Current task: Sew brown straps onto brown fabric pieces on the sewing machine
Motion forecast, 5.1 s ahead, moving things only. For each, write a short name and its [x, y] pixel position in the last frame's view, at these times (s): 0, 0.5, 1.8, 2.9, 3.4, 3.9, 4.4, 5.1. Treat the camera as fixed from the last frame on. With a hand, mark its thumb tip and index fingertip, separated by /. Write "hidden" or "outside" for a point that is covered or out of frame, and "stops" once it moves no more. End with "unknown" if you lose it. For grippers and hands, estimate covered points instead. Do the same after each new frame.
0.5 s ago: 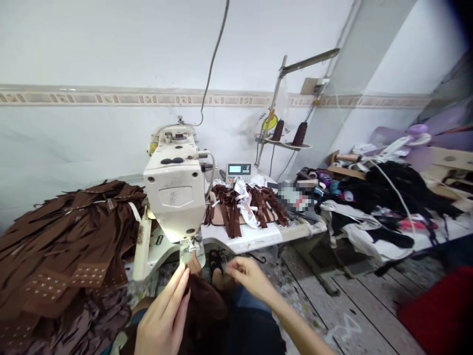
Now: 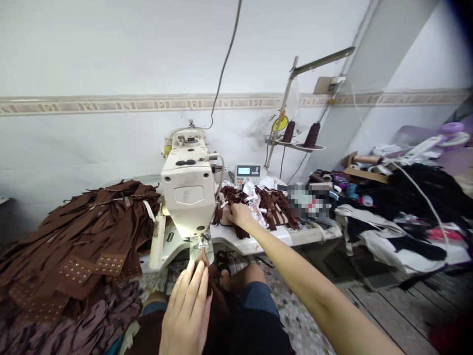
brown fabric piece: [213, 304] [197, 297] [209, 306] [210, 314] [211, 316] [214, 313] [210, 312] [205, 311]
brown strap: hidden [238, 231] [209, 348] [215, 279] [214, 281] [213, 278] [216, 281] [215, 265]
left hand: [204, 293]/[211, 272] [216, 322]/[225, 301] [207, 278]/[210, 263] [206, 273]/[215, 256] [205, 273]/[214, 256] [203, 272]/[208, 255] [194, 277]/[203, 257] [202, 280]/[197, 295]
right hand: [226, 211]/[230, 209] [237, 237]/[237, 234] [204, 337]/[214, 350] [217, 269]/[215, 282] [217, 267]/[216, 279] [213, 260]/[214, 274] [220, 261]/[222, 268] [211, 277]/[217, 264]

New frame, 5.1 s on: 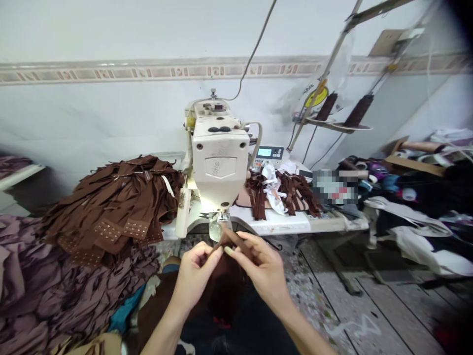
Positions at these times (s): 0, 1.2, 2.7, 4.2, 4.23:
brown fabric piece: [224, 278] [231, 271] [212, 288] [229, 287] [230, 287]
left hand: [221, 251]/[217, 264] [225, 251]/[228, 232] [189, 255]/[194, 243] [221, 257]/[232, 246] [220, 257]/[232, 247]
right hand: [232, 250]/[237, 239] [226, 209]/[224, 207] [216, 300]/[238, 313] [226, 237]/[220, 235] [227, 240]/[220, 234]

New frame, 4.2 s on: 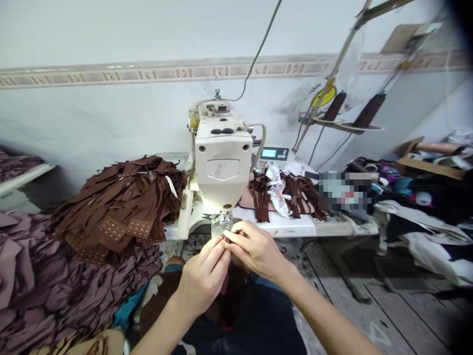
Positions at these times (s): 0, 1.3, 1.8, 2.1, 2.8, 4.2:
brown fabric piece: [231, 291] [234, 273] [226, 256] [222, 256] hidden hidden
brown fabric piece: hidden hidden hidden [170, 303] [216, 282] [229, 284]
left hand: [222, 260]/[233, 250] [234, 251]/[235, 231] [205, 295]/[210, 295] [202, 297]/[206, 295] [212, 285]/[212, 289] [231, 252]/[231, 231]
right hand: [229, 242]/[222, 236] [239, 235]/[236, 240] [251, 236]/[248, 248] [240, 251]/[248, 260] [238, 281]/[241, 290] [237, 227]/[237, 237]

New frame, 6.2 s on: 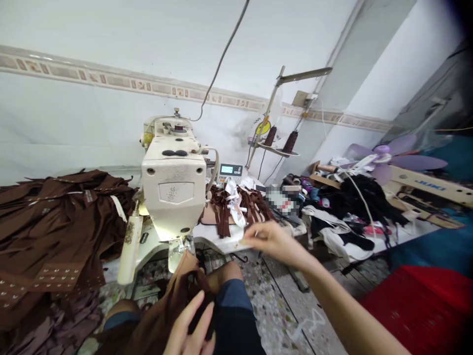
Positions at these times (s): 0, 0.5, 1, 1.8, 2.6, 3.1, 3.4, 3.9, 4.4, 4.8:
brown fabric piece: [180, 294] [180, 294] [190, 319] [183, 328] [187, 333] [181, 320] [167, 317] [179, 346] [186, 346] [184, 315]
brown strap: [242, 243] [218, 318] outside [191, 268] [196, 287] [195, 278] [191, 272] [191, 297] hidden hidden
right hand: [243, 242]/[243, 244] [215, 303]/[221, 310] [191, 354]/outside [183, 253]/[194, 255] [195, 286]/[196, 295] [199, 283]/[203, 301] [177, 301]/[195, 305] [179, 338]/[202, 317] [198, 296]/[199, 295] [190, 246]/[193, 250]

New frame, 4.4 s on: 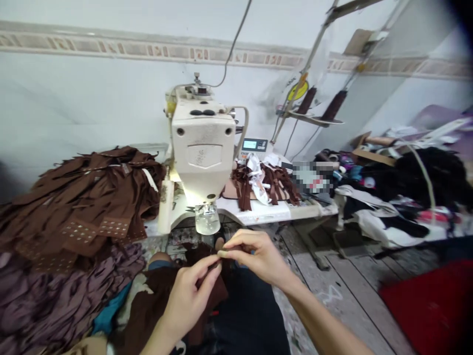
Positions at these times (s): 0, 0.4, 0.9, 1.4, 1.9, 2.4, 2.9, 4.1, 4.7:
brown fabric piece: [213, 286] [210, 265] [216, 268] [206, 255] [196, 255] [186, 285] [192, 304] [218, 265] [212, 261]
left hand: [217, 268]/[221, 258] [200, 242]/[205, 235] [212, 243]/[217, 223] [190, 250]/[194, 230] [176, 274]/[174, 284] [149, 262]/[151, 263] [208, 283]/[209, 295] [214, 246]/[217, 222] [194, 261]/[200, 242]
right hand: [222, 251]/[223, 251] [214, 212]/[217, 216] [211, 205]/[211, 206] [217, 201]/[217, 206] [225, 230]/[222, 228] [227, 283]/[234, 277] [206, 281]/[208, 276] [226, 240]/[225, 253] [228, 198]/[227, 199]

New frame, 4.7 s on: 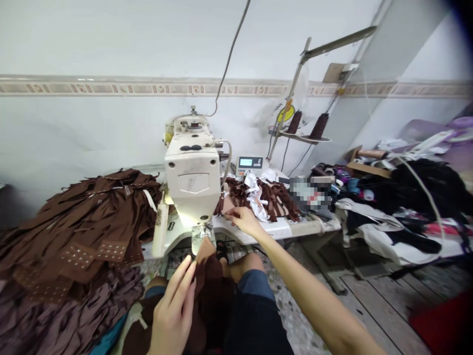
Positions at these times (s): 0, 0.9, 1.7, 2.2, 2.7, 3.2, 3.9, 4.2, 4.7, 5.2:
brown fabric piece: [208, 286] [194, 289] [191, 296] [206, 300] [206, 309] [207, 306] [210, 307] [214, 302] [203, 297] [208, 304]
brown strap: hidden [241, 204] [237, 314] [224, 311] [214, 285] [216, 257] [218, 271] [222, 269] [211, 257] [218, 278]
left hand: [191, 286]/[196, 264] [177, 293]/[177, 291] [246, 326]/[246, 308] [197, 278]/[209, 258] [214, 269]/[213, 250] [208, 263]/[216, 248] [205, 259]/[214, 239] [203, 261]/[212, 241] [199, 260]/[199, 263] [205, 285]/[204, 276]
right hand: [227, 216]/[226, 218] [235, 198]/[235, 197] [236, 318]/[233, 309] [221, 310]/[228, 312] [213, 274]/[217, 284] [210, 237]/[217, 240] [219, 252]/[218, 264] [223, 252]/[224, 267] [206, 270]/[219, 278] [218, 267]/[221, 261]

